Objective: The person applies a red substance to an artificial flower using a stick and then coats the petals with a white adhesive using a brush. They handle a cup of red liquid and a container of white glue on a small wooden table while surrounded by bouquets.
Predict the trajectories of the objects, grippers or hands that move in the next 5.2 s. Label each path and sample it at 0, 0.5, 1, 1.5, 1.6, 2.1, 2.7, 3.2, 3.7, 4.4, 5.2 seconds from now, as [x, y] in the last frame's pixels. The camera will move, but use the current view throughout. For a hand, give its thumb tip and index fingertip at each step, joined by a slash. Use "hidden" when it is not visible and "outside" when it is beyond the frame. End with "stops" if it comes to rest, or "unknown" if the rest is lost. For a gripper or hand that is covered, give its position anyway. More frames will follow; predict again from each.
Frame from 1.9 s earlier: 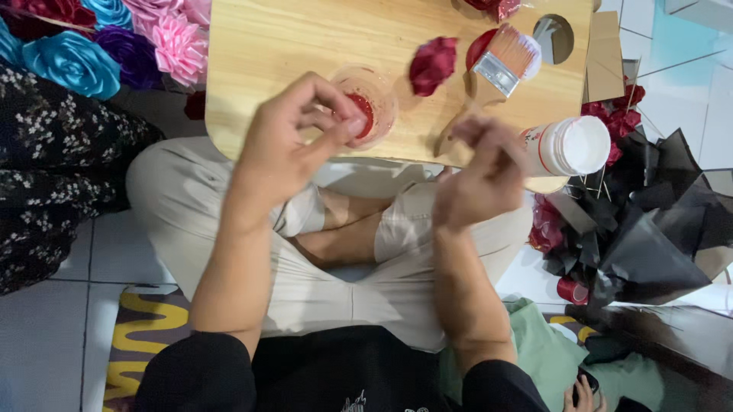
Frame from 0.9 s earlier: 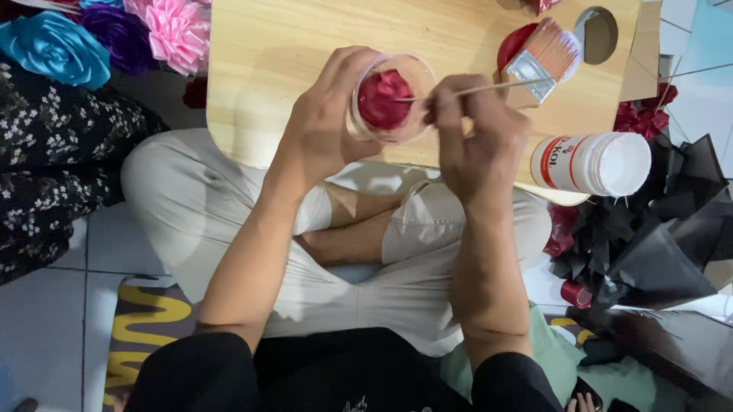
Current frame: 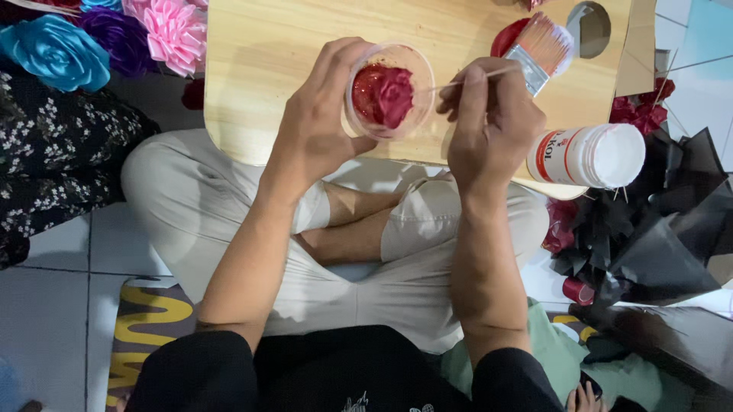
dark red ribbon rose on a wooden stick: [386, 95] [419, 75] [364, 83] [376, 91] [397, 68] [375, 76] [389, 102] [393, 101] [390, 104] [397, 101] [392, 111]
clear plastic cup of red glitter: [389, 92] [394, 88] [377, 75] [387, 84] [383, 83] [380, 86] [387, 95] [394, 100] [395, 102] stops
left hand: [395, 138]/[374, 47] [402, 136]/[369, 40] [401, 121]/[356, 31] [409, 127]/[371, 45] [399, 126]/[365, 42] [406, 131]/[366, 46] [385, 141]/[372, 52] [410, 145]/[383, 57] [404, 144]/[385, 60] [400, 150]/[392, 61] [410, 146]/[390, 61]
right hand: [480, 67]/[462, 82] [497, 54]/[492, 58] [449, 111]/[424, 111] [462, 107]/[436, 106] [489, 100]/[463, 93] [451, 99]/[422, 94] [467, 96]/[447, 106] [477, 93]/[457, 98] [456, 100]/[431, 111] [468, 99]/[439, 110] [468, 95]/[449, 112]

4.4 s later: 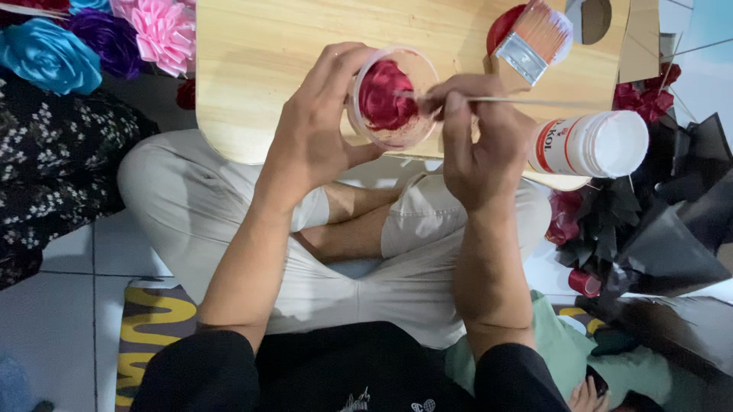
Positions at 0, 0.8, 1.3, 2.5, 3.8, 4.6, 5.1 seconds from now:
dark red ribbon rose on a wooden stick: [387, 95] [383, 106] [395, 113] [435, 80] [393, 95] [402, 94] [408, 102]
clear plastic cup of red glitter: [393, 98] [391, 98] [396, 102] [389, 86] [394, 87] [406, 97] [409, 99]
left hand: [394, 145]/[382, 54] [404, 141]/[379, 54] [398, 144]/[383, 59] [406, 136]/[368, 42] [408, 137]/[368, 42] [420, 146]/[384, 47] [411, 164]/[378, 50]
right hand: [459, 91]/[430, 103] [459, 86]/[441, 105] [472, 89]/[454, 107] [526, 50]/[511, 50] [530, 55]/[497, 70] [527, 85]/[495, 83] [531, 54]/[515, 67]

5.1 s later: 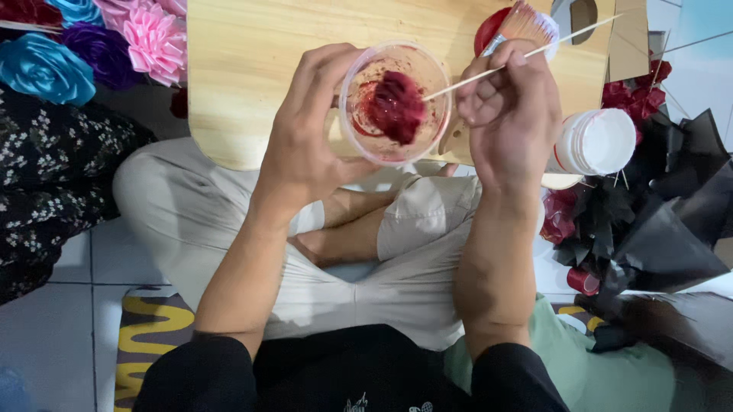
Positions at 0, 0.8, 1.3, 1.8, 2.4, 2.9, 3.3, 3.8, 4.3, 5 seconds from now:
dark red ribbon rose on a wooden stick: [396, 106] [386, 68] [372, 80] [382, 107] [377, 100] [373, 86] [384, 83] [396, 83] [393, 114] [448, 96]
clear plastic cup of red glitter: [395, 103] [371, 85] [368, 88] [383, 94] [386, 98] [385, 96] [386, 96] [376, 93] [402, 117] [395, 110]
left hand: [398, 166]/[364, 56] [391, 129]/[348, 43] [383, 135]/[345, 45] [392, 138]/[355, 50] [397, 140]/[360, 53] [397, 143]/[356, 52] [394, 147]/[356, 48] [392, 138]/[349, 46] [415, 150]/[394, 73] [404, 161]/[373, 60]
right hand: [514, 57]/[498, 69] [467, 123]/[438, 128] [462, 124]/[436, 135] [500, 115]/[467, 130] [496, 112]/[466, 117] [497, 98]/[464, 102] [515, 85]/[498, 90] [535, 79]/[506, 80] [497, 89]/[468, 95] [513, 66]/[501, 75]

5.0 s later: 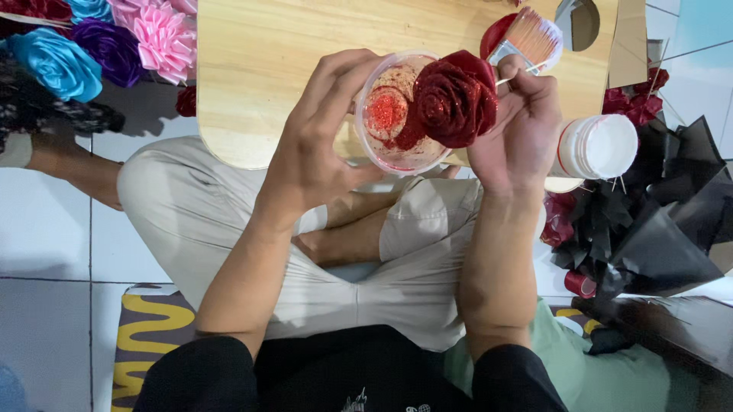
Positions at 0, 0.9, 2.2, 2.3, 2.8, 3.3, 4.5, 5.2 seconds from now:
dark red ribbon rose on a wooden stick: [455, 98] [409, 97] [426, 98] [414, 100] [389, 112] [386, 100] [408, 93] [393, 113]
left hand: [413, 162]/[385, 62] [414, 154]/[381, 55] [409, 162]/[380, 53] [410, 160]/[376, 52] [414, 151]/[382, 55] [416, 147]/[383, 53] [416, 156]/[379, 57] [422, 151]/[393, 62]
right hand: [520, 71]/[508, 79] [549, 80]/[526, 81] [547, 71]/[526, 80] [557, 84]/[534, 90] [516, 97]/[496, 100] [509, 98]/[489, 98] [552, 84]/[527, 84] [502, 100]/[477, 110]

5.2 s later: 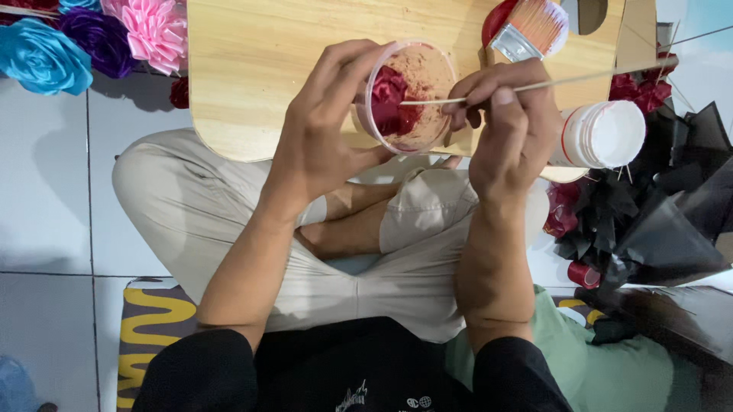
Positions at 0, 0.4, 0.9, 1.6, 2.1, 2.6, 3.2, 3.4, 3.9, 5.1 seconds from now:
dark red ribbon rose on a wooden stick: [391, 101] [393, 96] [432, 43] [418, 79] [402, 82] [374, 68] [360, 83] [372, 74] [383, 74] [383, 85]
clear plastic cup of red glitter: [407, 97] [395, 81] [365, 73] [361, 69] [361, 69] [369, 69] [369, 67] [369, 75] [385, 67] [394, 69]
left hand: [421, 140]/[390, 46] [405, 136]/[366, 31] [372, 130]/[327, 10] [407, 143]/[379, 36] [402, 139]/[363, 18] [396, 108]/[344, 10] [385, 114]/[346, 15] [396, 129]/[343, 13] [385, 114]/[346, 15] [400, 105]/[383, 48]
right hand: [504, 85]/[478, 96] [528, 70]/[506, 69] [500, 55]/[494, 50] [474, 56]/[465, 62] [476, 52]/[466, 59] [422, 103]/[414, 90] [420, 86]/[392, 87] [490, 49]/[474, 52] [503, 47]/[495, 44] [486, 44]/[466, 45]

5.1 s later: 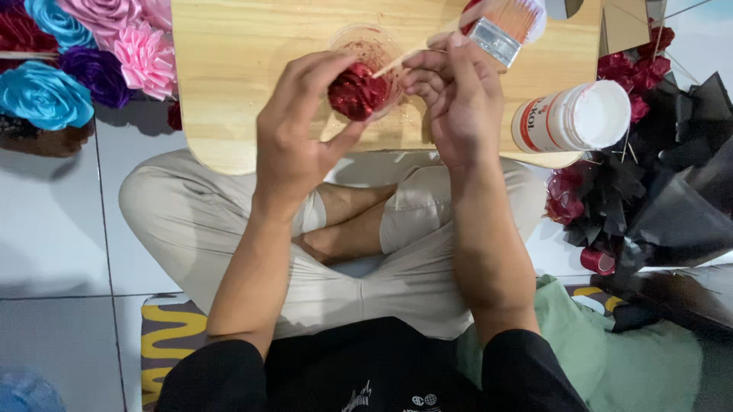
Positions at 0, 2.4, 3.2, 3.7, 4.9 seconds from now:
dark red ribbon rose on a wooden stick: [357, 92] outside outside stops
left hand: [371, 109]/[347, 57] outside outside [354, 14]/[357, 8] outside
right hand: [454, 41]/[437, 45] [613, 46]/[583, 46] [610, 39]/[575, 44] [511, 35]/[512, 26] [431, 53]/[426, 56]

